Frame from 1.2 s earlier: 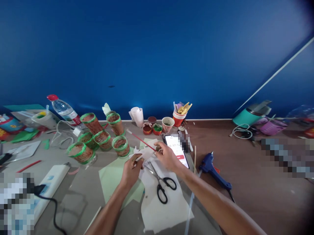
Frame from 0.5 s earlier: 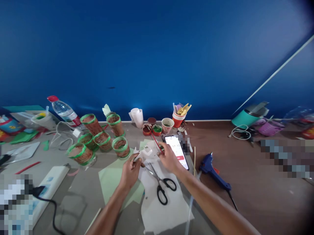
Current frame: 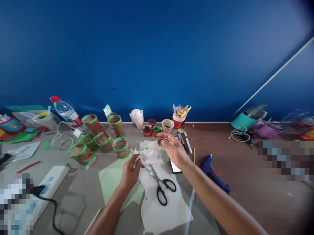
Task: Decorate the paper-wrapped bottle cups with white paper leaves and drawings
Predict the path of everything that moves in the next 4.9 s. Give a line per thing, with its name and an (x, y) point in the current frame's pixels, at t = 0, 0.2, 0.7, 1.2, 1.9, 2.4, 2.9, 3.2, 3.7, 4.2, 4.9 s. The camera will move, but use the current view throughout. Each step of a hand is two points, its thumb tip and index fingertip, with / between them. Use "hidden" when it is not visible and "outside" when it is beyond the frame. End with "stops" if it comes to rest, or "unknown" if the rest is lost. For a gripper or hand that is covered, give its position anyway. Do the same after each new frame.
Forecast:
red paintbrush: (160, 136) (161, 127) (156, 111) stops
black-handled scissors: (159, 181) (159, 181) (159, 181) (159, 181) (158, 181) (168, 172) (160, 164) (160, 169) stops
black and silver marker: (183, 142) (183, 142) (183, 142) (183, 142) hidden hidden hidden hidden hidden hidden (149, 170)
black marker cap: hidden hidden (184, 151) (184, 151) hidden hidden hidden hidden hidden hidden (160, 186)
small folded white paper: (144, 154) (144, 154) (142, 155) (142, 156) (141, 155) (139, 153) (140, 153) (141, 155) (140, 156) (138, 155) (136, 155)
left hand: (142, 159)/(142, 157) (142, 159)/(142, 157) (141, 159)/(142, 156) (141, 159)/(142, 156) (142, 159)/(141, 154) (141, 157)/(138, 151) (141, 156)/(139, 151) (142, 159)/(139, 149) (143, 162)/(145, 156) (143, 165)/(148, 163) (145, 163)/(148, 161)
right hand: (161, 142)/(159, 136) (160, 129)/(159, 124) (157, 105)/(156, 105) (154, 109)/(156, 107) (162, 192)/(161, 183) (172, 178)/(167, 176) (163, 169)/(160, 164) (163, 176)/(163, 178) (183, 149)/(181, 146) (183, 140)/(182, 137) (150, 176)/(147, 175)

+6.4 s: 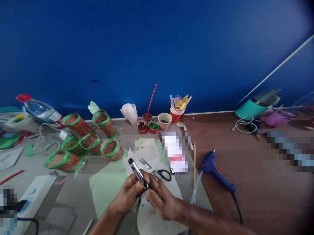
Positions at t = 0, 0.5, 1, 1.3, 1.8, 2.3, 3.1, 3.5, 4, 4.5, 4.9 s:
black and silver marker: (138, 174) (138, 174) (135, 170) (125, 168) (144, 185) (145, 186) (147, 190) (151, 177) (161, 166) (163, 168) (164, 168)
black marker cap: hidden hidden (146, 193) (146, 189) (158, 155) (161, 163) (162, 164) (170, 156) (172, 190) (183, 190) (185, 173)
left hand: (141, 184)/(147, 184) (141, 183)/(148, 184) (133, 173)/(139, 173) (122, 169)/(127, 169) (143, 186)/(151, 192) (145, 185)/(154, 195) (150, 183)/(155, 196) (137, 171)/(150, 182) (139, 176)/(141, 164) (139, 177)/(143, 168) (138, 176)/(143, 171)
right hand: (146, 191)/(140, 189) (146, 192)/(142, 196) (142, 197)/(136, 189) (145, 190)/(141, 194) (162, 156)/(160, 153) (165, 161)/(164, 159) (159, 161)/(162, 163) (157, 171)/(153, 170) (157, 170)/(154, 161) (159, 171)/(156, 163) (156, 166)/(155, 165)

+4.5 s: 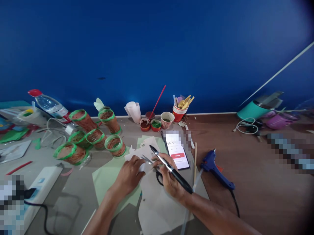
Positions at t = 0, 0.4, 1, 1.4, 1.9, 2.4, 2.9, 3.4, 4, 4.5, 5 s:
black and silver marker: (165, 163) (166, 163) (164, 166) (163, 167) (163, 167) (164, 166) (162, 169) (163, 168) (167, 164) stops
black marker cap: (184, 183) (186, 168) (182, 168) (181, 169) (180, 167) (182, 168) (179, 172) (179, 169) (187, 172) (184, 184) (174, 186)
small folded white paper: (132, 153) (133, 154) (133, 154) (132, 154) (132, 154) (132, 154) (131, 154) (131, 154) (132, 154) (136, 154) (141, 157)
left hand: (141, 172)/(145, 164) (140, 170)/(145, 166) (141, 171)/(145, 165) (141, 171)/(145, 165) (142, 172)/(145, 165) (142, 172)/(145, 165) (142, 172)/(145, 165) (142, 172)/(145, 165) (141, 172)/(145, 166) (136, 165)/(141, 158) (142, 166)/(147, 159)
right hand: (162, 165)/(158, 158) (158, 161)/(157, 160) (155, 164)/(154, 165) (153, 165)/(153, 165) (154, 166)/(153, 167) (154, 165)/(153, 166) (153, 168)/(151, 168) (154, 168)/(152, 169) (156, 162)/(155, 160) (157, 161)/(155, 154) (156, 163)/(158, 151)

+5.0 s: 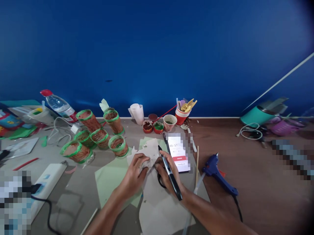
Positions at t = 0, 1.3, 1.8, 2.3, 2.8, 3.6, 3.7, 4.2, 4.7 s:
black and silver marker: (167, 166) (163, 169) (162, 180) (151, 180) (159, 178) (160, 168) (160, 167) (173, 163) (176, 158)
black marker cap: (176, 188) (172, 194) (168, 212) (151, 205) (157, 210) (153, 189) (153, 186) (151, 176) (150, 170)
small folded white paper: (143, 158) (141, 157) (139, 156) (140, 156) (136, 157) stops
left hand: (144, 167)/(149, 160) (141, 159)/(139, 156) (137, 157)/(136, 154) (137, 157)/(137, 154) (138, 160)/(137, 153) (157, 179)/(159, 177) (157, 177)/(158, 180) (160, 184)/(159, 171) (155, 175)/(153, 159)
right hand: (158, 164)/(160, 153) (155, 167)/(156, 156) (156, 176)/(151, 163) (155, 180)/(144, 170) (159, 176)/(154, 166) (165, 168)/(155, 161) (165, 168)/(155, 161) (169, 162)/(168, 153) (175, 156)/(167, 160)

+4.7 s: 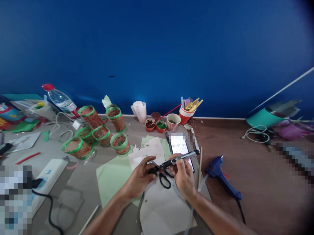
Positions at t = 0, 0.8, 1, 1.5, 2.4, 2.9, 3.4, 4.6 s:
black-handled scissors: (161, 174) (161, 174) (161, 174) (161, 174) (161, 174) (158, 175) (160, 172) (160, 164)
black and silver marker: (180, 159) (168, 162) (168, 162) (168, 161) (151, 180) stops
black marker cap: (153, 170) (156, 171) (155, 172) (159, 180) (159, 194) stops
small folded white paper: (137, 157) (137, 157) (137, 157) (137, 157) (139, 155) (138, 154) (138, 153) (142, 153)
left hand: (158, 175)/(156, 158) (158, 175)/(158, 161) (158, 175)/(157, 159) (150, 167)/(149, 153) (137, 160)/(139, 156) (135, 155)/(135, 150) (134, 154)/(134, 150) (138, 155)/(137, 151)
right hand: (179, 157)/(170, 160) (163, 164)/(160, 169) (161, 164)/(159, 171) (166, 159)/(163, 169) (160, 174)/(160, 171) (167, 180)/(163, 174) (168, 172)/(163, 166) (162, 167)/(158, 157)

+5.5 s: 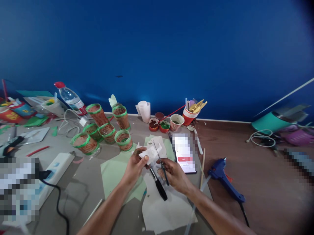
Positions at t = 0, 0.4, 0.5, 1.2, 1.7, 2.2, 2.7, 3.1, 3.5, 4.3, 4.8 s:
left hand: (149, 155)/(147, 150) (154, 158)/(152, 171) (153, 158)/(151, 171) (152, 158)/(149, 172) (151, 158)/(147, 171) (151, 158)/(147, 172) (151, 158)/(147, 170) (151, 157)/(147, 169) (152, 158)/(147, 171) (153, 157)/(150, 167) (151, 158)/(148, 168)
right hand: (158, 170)/(156, 166) (157, 173)/(156, 167) (157, 173)/(156, 167) (157, 174)/(156, 171) (156, 175)/(156, 172) (156, 175)/(156, 174) (157, 170)/(157, 168) (156, 174)/(156, 170) (157, 178)/(156, 174) (157, 174)/(156, 170) (156, 177)/(155, 174)

